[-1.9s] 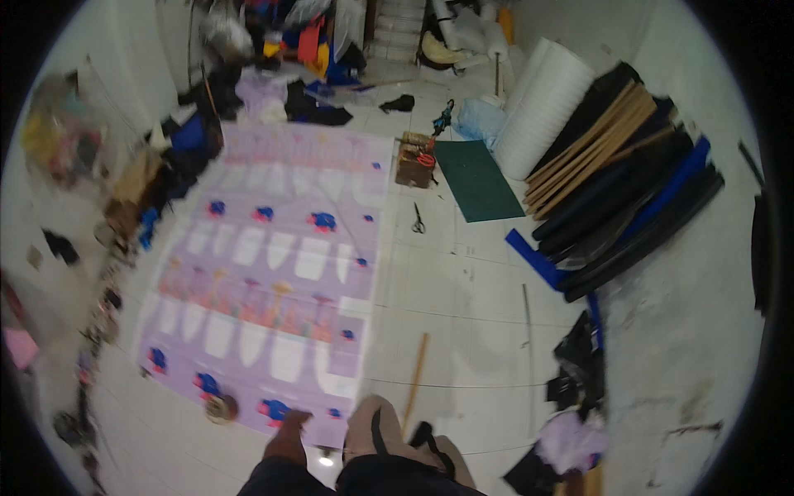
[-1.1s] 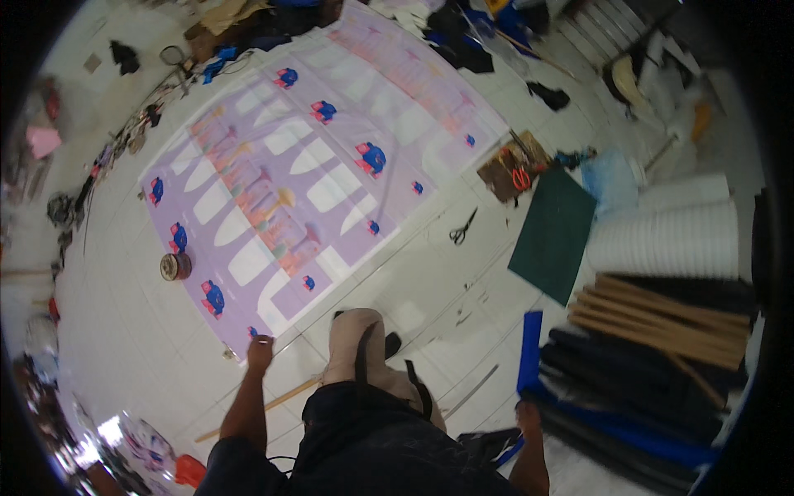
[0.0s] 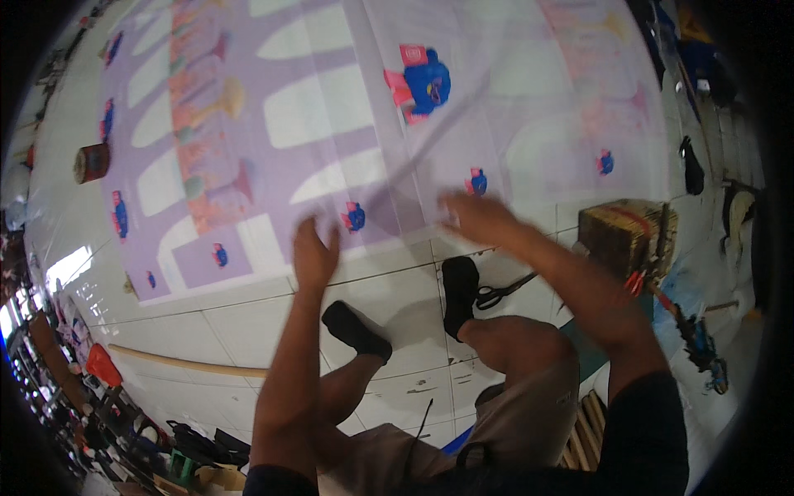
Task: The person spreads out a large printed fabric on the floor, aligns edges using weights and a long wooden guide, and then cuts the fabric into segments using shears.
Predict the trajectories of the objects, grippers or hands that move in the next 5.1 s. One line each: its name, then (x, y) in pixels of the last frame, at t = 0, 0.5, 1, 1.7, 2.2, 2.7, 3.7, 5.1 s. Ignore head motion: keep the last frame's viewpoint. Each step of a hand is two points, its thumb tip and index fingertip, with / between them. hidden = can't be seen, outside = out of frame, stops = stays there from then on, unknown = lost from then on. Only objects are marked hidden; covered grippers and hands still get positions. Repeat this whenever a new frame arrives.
large lilac printed fabric: (360, 118) (370, 114) (375, 141) (375, 122) (366, 51) (348, 32) (296, 28) (355, 77)
left hand: (336, 227)/(314, 212) (362, 190)/(340, 165) (366, 222)/(343, 197) (361, 221)/(335, 196) (332, 82)/(300, 69) (345, 78)/(313, 66) (363, 104)/(333, 92) (321, 58)/(286, 52)
right hand: (439, 226)/(441, 207) (422, 178)/(422, 143) (430, 227)/(428, 193) (432, 232)/(431, 198) (430, 239)/(429, 206) (443, 202)/(450, 177) outside (453, 106)/(470, 81)

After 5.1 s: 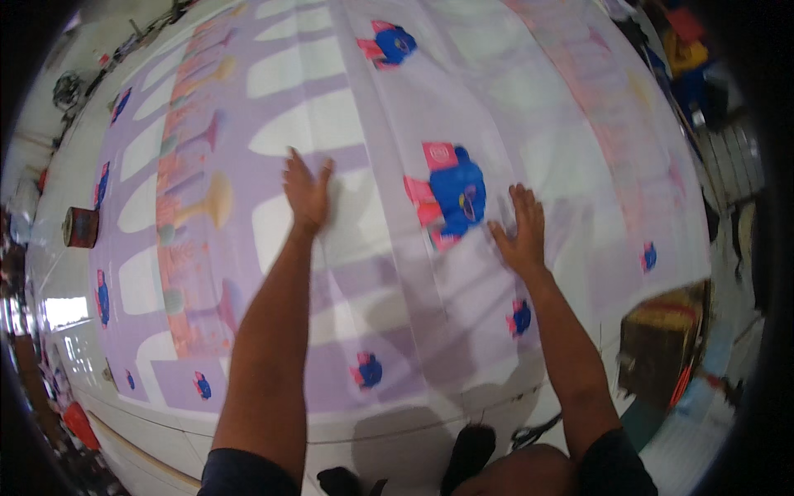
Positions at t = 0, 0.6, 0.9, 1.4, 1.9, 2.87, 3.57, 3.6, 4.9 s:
large lilac printed fabric: (372, 186) (354, 216) (350, 213) (342, 266) (352, 267) (246, 278) (289, 208) (293, 206) (317, 169)
long wooden stick: (143, 455) (143, 455) (190, 480) (185, 487) (185, 487) (119, 461) (244, 264) (252, 274) (262, 183)
left hand: (331, 159)/(290, 147) (204, 460)/(193, 456) (252, 488)/outside (221, 400)/(195, 391) (226, 397)/(199, 389) (170, 452)/(174, 446) (217, 391)/(194, 388) (216, 391)/(193, 388) (205, 359)/(180, 352)
right hand: (492, 223)/(512, 189) (481, 345)/(490, 312) (478, 367)/(480, 337) (444, 391)/(446, 361) (444, 400)/(450, 371) (361, 409)/(347, 381) (496, 407)/(504, 378) (499, 412)/(506, 385) (454, 296)/(452, 262)

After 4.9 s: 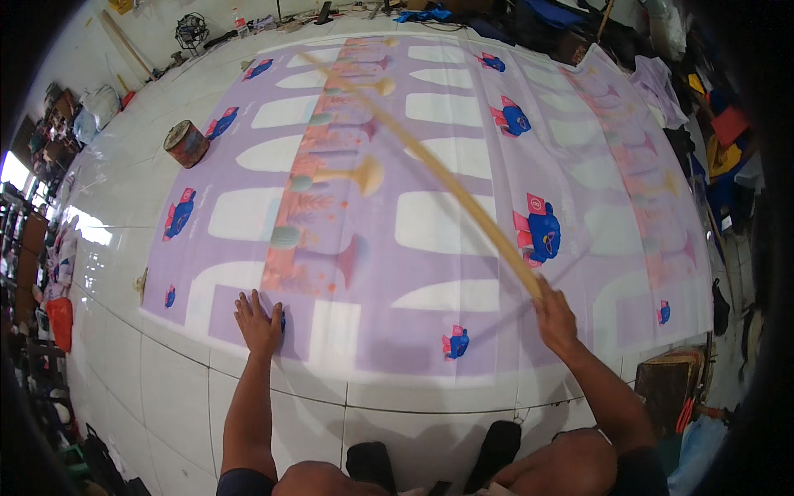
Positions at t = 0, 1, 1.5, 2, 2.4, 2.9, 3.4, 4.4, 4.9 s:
long wooden stick: (440, 174) (406, 149) (419, 207) (533, 190) (547, 201) (362, 242) (230, 236) (286, 225) (477, 221)
left hand: (278, 308)/(252, 291) (288, 312)/(263, 294) (281, 312)/(259, 294) (264, 374)/(242, 371) (254, 353)/(244, 357) (275, 372)/(253, 358) (249, 447)/(236, 452) (247, 452)/(233, 457) (234, 445)/(221, 452)
right hand: (537, 302)/(542, 276) (481, 247)/(482, 222) (503, 309)/(505, 285) (557, 289)/(567, 271) (548, 291)/(562, 275) (427, 321)/(430, 287) (250, 263)/(271, 238) (303, 280)/(318, 258) (480, 291)/(497, 268)

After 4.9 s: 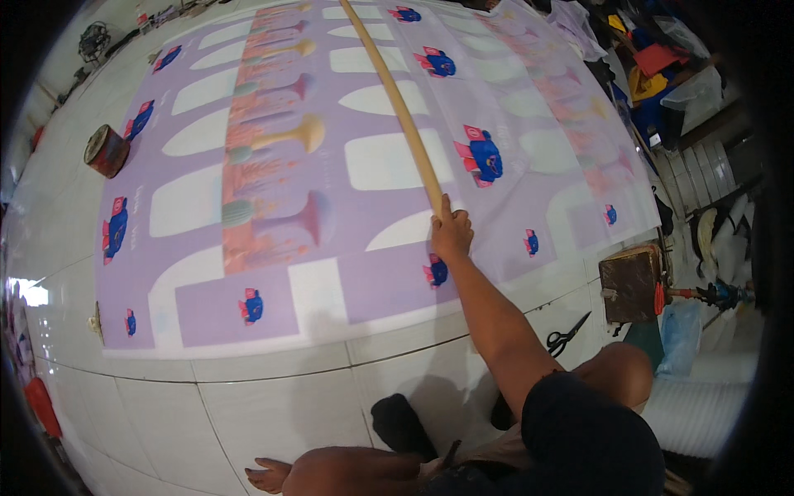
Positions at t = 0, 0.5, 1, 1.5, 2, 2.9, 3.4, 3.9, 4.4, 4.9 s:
large lilac printed fabric: (378, 155) (378, 155) (378, 155) (378, 155) (378, 155) (373, 174) (381, 177) (395, 162) (390, 142) (383, 141)
long wooden stick: (419, 155) (490, 148) (435, 183) (258, 459) (268, 441) (273, 449) stops
left hand: (249, 460)/(241, 473) (232, 436)/(223, 444) (260, 373)/(256, 367) (241, 437)/(243, 443) (219, 408)/(201, 419) (277, 344)/(243, 335) (268, 333)/(230, 325) (288, 330)/(254, 317) (286, 332)/(252, 317) (255, 333)/(227, 330)
right hand: (435, 221)/(446, 196) (496, 201)/(507, 185) (427, 247)/(421, 232) (362, 441)/(354, 426) (529, 256)/(526, 243) (470, 327)/(465, 300) (468, 330)/(462, 301) (484, 302)/(485, 273) (494, 282)/(497, 257) (499, 284)/(507, 260)

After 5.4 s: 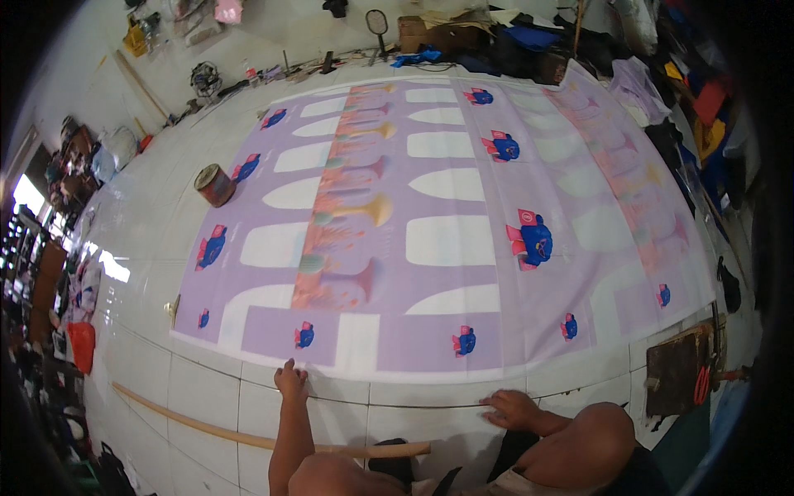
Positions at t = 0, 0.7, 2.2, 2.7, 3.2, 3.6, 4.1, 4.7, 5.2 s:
large lilac printed fabric: (440, 217) (440, 217) (440, 217) (440, 217) (440, 217) (440, 217) (440, 217) (457, 272) (459, 277)
long wooden stick: (263, 443) (252, 438) (195, 433) stops
black shears: (613, 415) (613, 415) (613, 415) (613, 415) (613, 415) (613, 415) (592, 433) (589, 432) (516, 423)
left hand: (291, 359)/(286, 363) (341, 443)/(301, 445) outside (363, 495)/outside (380, 429)/(376, 430) (358, 338)/(352, 325) (474, 391)/(479, 363) (475, 388)/(480, 376) (482, 386)/(486, 376)
right hand: (488, 418)/(485, 402) (494, 440)/(500, 434) (492, 446)/(501, 440) (485, 450)/(493, 443) (481, 440)/(492, 437) (513, 367)/(515, 364) (566, 446)/(571, 453) (572, 441)/(573, 446) (514, 471)/(512, 472)

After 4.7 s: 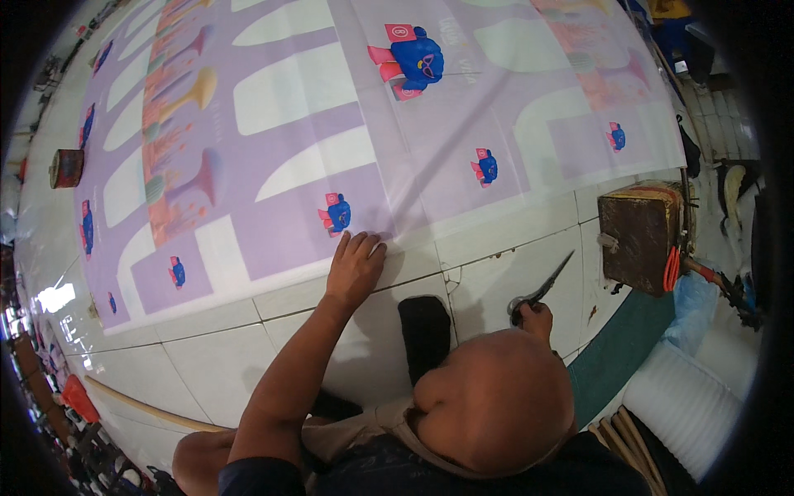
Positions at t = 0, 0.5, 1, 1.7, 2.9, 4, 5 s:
black shears: (540, 293) (441, 302) (423, 287) (427, 285) (416, 282) (409, 247) (404, 236)
left hand: (380, 261)/(382, 246) (389, 258)/(390, 244) (394, 256)/(393, 241) (389, 252)/(391, 243) (394, 256)/(396, 250) (394, 259)/(395, 249) (398, 277)/(401, 249)
right hand: (522, 303)/(525, 308) (455, 360)/(454, 357) (423, 324)/(428, 330) (425, 321)/(430, 328) (410, 317)/(421, 325) (400, 282)/(413, 291) (394, 270)/(406, 279)

